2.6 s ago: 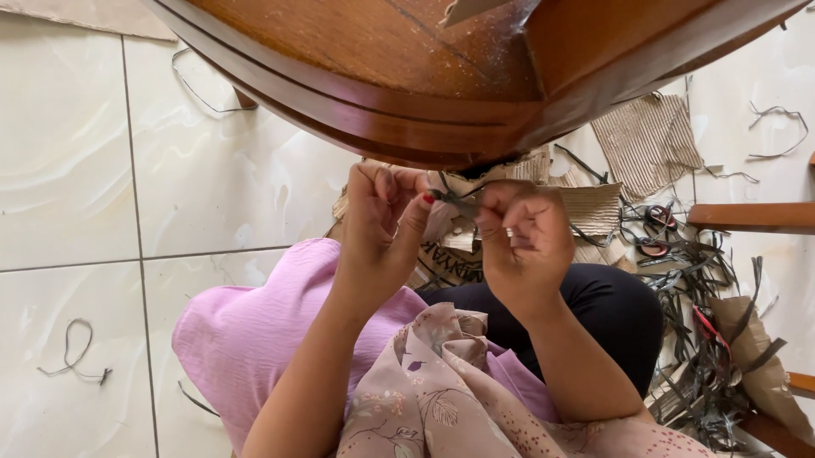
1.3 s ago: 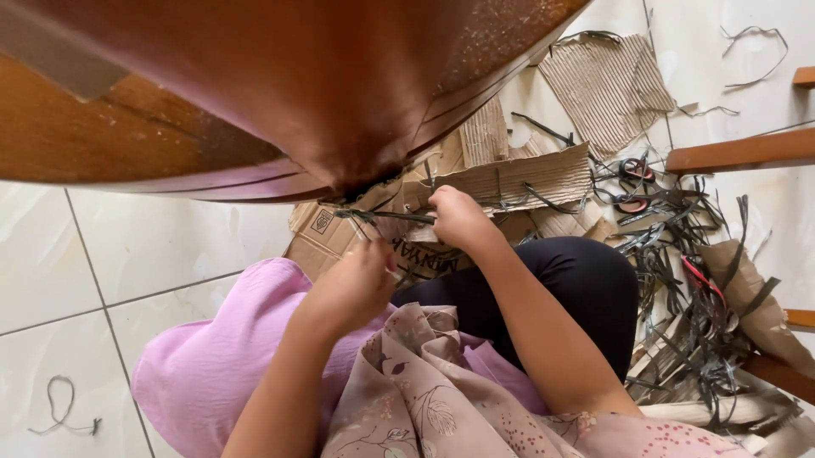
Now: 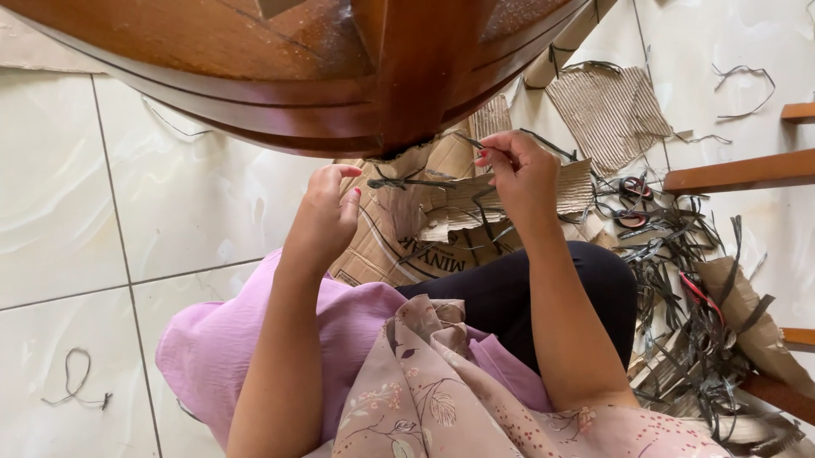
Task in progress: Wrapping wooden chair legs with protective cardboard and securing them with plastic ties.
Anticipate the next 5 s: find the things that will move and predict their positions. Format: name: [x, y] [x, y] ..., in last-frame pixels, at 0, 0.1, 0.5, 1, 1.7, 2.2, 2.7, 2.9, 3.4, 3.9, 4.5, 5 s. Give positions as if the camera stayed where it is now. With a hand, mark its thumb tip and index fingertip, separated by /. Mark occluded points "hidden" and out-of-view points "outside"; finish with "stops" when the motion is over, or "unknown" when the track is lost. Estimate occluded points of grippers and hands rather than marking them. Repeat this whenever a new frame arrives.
black plastic tie: [466, 139] [459, 139] [437, 136] [336, 190] [384, 197] [391, 241] [408, 236] [411, 241] [390, 252] [382, 220] [391, 219] [394, 224]
left hand: [355, 195]/[359, 175] [356, 192]/[357, 166] [365, 169]/[373, 154] [298, 205]/[309, 212] [381, 223]/[381, 187] [371, 245]/[377, 252] [402, 244]/[402, 246] [403, 233]/[409, 228] [409, 239]/[414, 237] [397, 228]/[398, 224] [385, 229]/[370, 222] [340, 226]/[356, 224]
right hand: [489, 150]/[484, 145] [482, 146]/[477, 141] [442, 147]/[436, 152] [429, 173]/[422, 168] [428, 177]/[425, 173] [421, 195]/[415, 191] [426, 240]/[418, 233] [422, 263]/[415, 259] [412, 238]/[400, 225] [410, 231]/[411, 236] [417, 243]/[406, 241] [417, 230]/[420, 234]

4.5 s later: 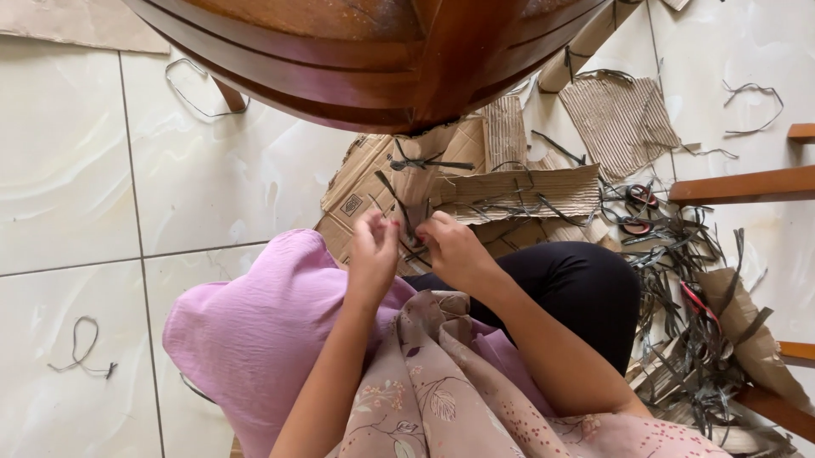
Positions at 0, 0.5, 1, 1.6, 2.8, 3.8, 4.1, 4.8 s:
black plastic tie: [402, 214] [399, 216] [368, 206] [362, 196] [372, 192] [385, 200] [374, 194] [368, 197]
left hand: [396, 223]/[381, 215] [351, 217]/[367, 217] [324, 183]/[336, 182] [329, 168]/[339, 179] [417, 217]/[416, 214] [410, 226]/[408, 216] [412, 229]/[407, 218] [408, 221]/[401, 205]
right hand: [427, 239]/[417, 237] [429, 226]/[432, 229] [406, 247]/[407, 246] [441, 221]/[448, 225] [418, 257]/[428, 255] [429, 227]/[426, 224] [409, 214]/[413, 213] [416, 213]/[411, 211]

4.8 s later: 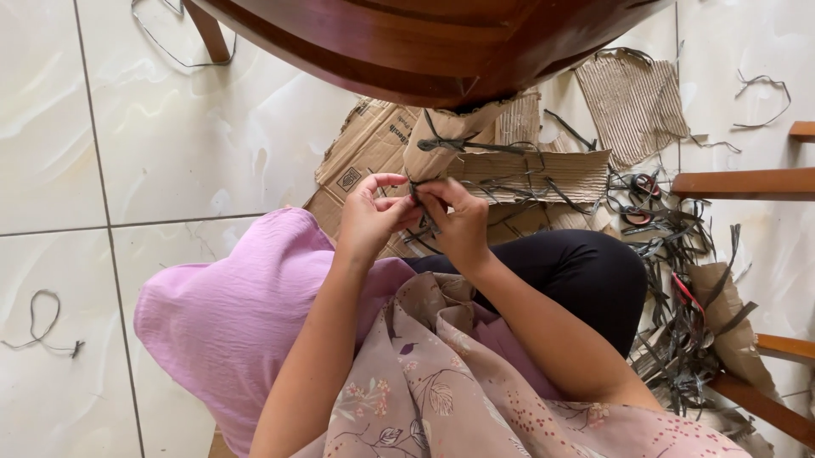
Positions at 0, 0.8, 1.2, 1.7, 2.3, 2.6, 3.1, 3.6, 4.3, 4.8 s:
brown cardboard sleeve: [436, 145] [436, 145] [436, 145] [436, 145] [428, 150] [425, 134] [438, 95] [430, 104] [438, 85] [438, 85]
black plastic tie: [415, 191] [414, 193] [414, 191] [419, 187] [421, 131] stops
black plastic tie: hidden hidden hidden hidden hidden hidden hidden hidden [463, 144] [505, 111]
left hand: [410, 199]/[401, 180] [403, 196]/[405, 187] [394, 177]/[396, 170] [394, 159]/[396, 156] [412, 174]/[406, 142] [413, 159]/[400, 119] [420, 133]/[410, 91] [415, 164]/[381, 122] [407, 231]/[402, 204] [398, 207]/[396, 188]
right hand: [421, 191]/[415, 189] [428, 211]/[410, 212] [419, 230]/[412, 228] [446, 223]/[442, 223] [395, 200]/[420, 155] [397, 182]/[426, 134] [412, 153]/[447, 110] [429, 180]/[439, 122] [463, 161]/[479, 155] [514, 124]/[504, 126]

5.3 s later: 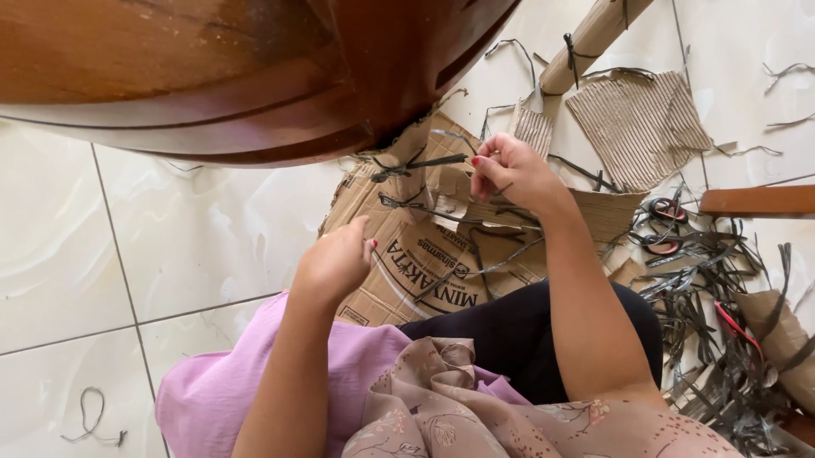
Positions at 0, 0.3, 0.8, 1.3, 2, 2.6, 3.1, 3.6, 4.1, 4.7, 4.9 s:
black plastic tie: [469, 148] [429, 176] [416, 190] [420, 225] [418, 216] [414, 214] [416, 218] [407, 220] [405, 217] [416, 208] [416, 207]
left hand: [369, 245]/[362, 225] [369, 211]/[362, 161] [385, 213]/[387, 209] [418, 231]/[412, 223] [415, 226]/[414, 215] [420, 224]/[416, 221] [414, 228]/[416, 223] [396, 212]/[406, 222] [390, 193]/[404, 209] [384, 186]/[395, 201] [399, 199]/[402, 202]
right hand: [478, 159]/[476, 158] [427, 176]/[423, 175] [430, 186]/[426, 186] [435, 236]/[430, 231] [425, 229]/[424, 220] [414, 215]/[422, 216] [421, 215]/[422, 208] [420, 225]/[420, 236] [427, 234]/[432, 252] [430, 225]/[428, 233] [431, 225]/[428, 230]

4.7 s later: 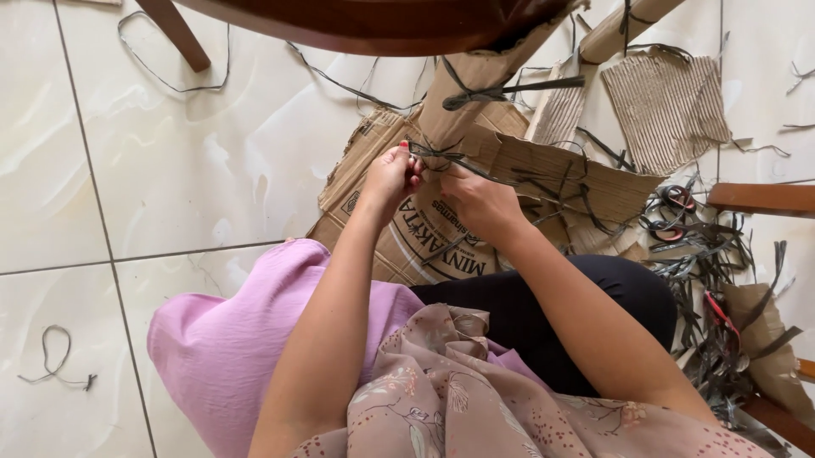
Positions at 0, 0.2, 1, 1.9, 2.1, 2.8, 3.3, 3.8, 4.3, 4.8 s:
left hand: [401, 141]/[410, 159] [414, 158]/[415, 162] [428, 176]/[419, 169] [422, 178]/[417, 170] [422, 176]/[417, 171] [418, 178]/[418, 179] [417, 182]/[419, 180] [420, 176]/[425, 167] stops
right hand: [446, 189]/[442, 197] [447, 189]/[442, 194] [436, 187]/[437, 194] [431, 186]/[434, 179] [425, 184]/[429, 177] [430, 182]/[429, 174] [430, 176]/[439, 171] [434, 174]/[449, 163] [432, 173]/[454, 163] [430, 176]/[442, 168]

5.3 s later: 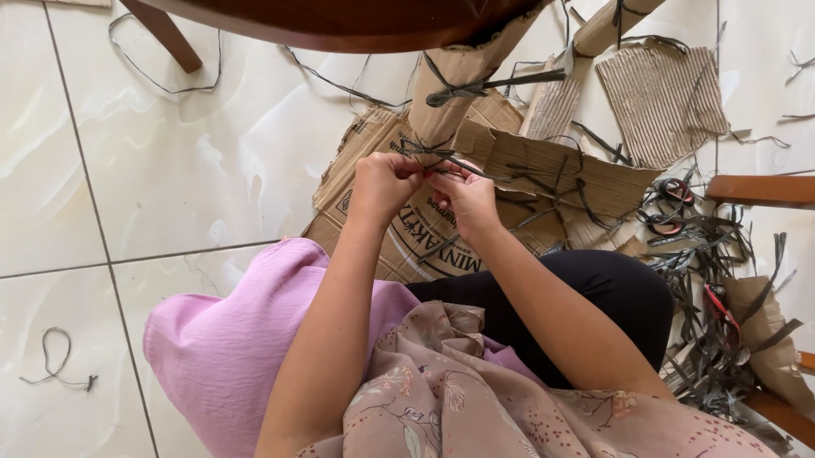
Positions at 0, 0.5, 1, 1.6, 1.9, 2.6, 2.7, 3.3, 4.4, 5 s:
polished wooden chair: [359, 24] [359, 24] [359, 24] [359, 24] [359, 24] [359, 24] [359, 24] outside outside outside
brown cardboard sleeve: [443, 99] [443, 99] [443, 99] [443, 99] [443, 99] [443, 99] [443, 99] [444, 118] [463, 113] [477, 106]
black plastic tie: [458, 90] [458, 90] [458, 90] [458, 90] [458, 90] [458, 90] [458, 90] [480, 107] [494, 108] [516, 90]
black plastic tie: [427, 150] [427, 150] [427, 150] [427, 150] [427, 150] [427, 150] [427, 150] [433, 161] [438, 157] [453, 148]
left hand: [416, 178]/[420, 167] [427, 180]/[422, 169] [415, 177]/[417, 170] [408, 178]/[409, 171] [394, 232]/[378, 198] [288, 105]/[252, 84] [283, 60]/[267, 41] outside [350, 110]/outside [347, 97]/[260, 65]
right hand: [425, 177]/[436, 167] [433, 172]/[437, 167] [445, 163]/[448, 166] [452, 155]/[451, 153] [452, 171]/[460, 131] [423, 150]/[471, 114] [419, 150]/[475, 114] [421, 157]/[438, 106] [424, 159]/[444, 134] [423, 142]/[461, 114]

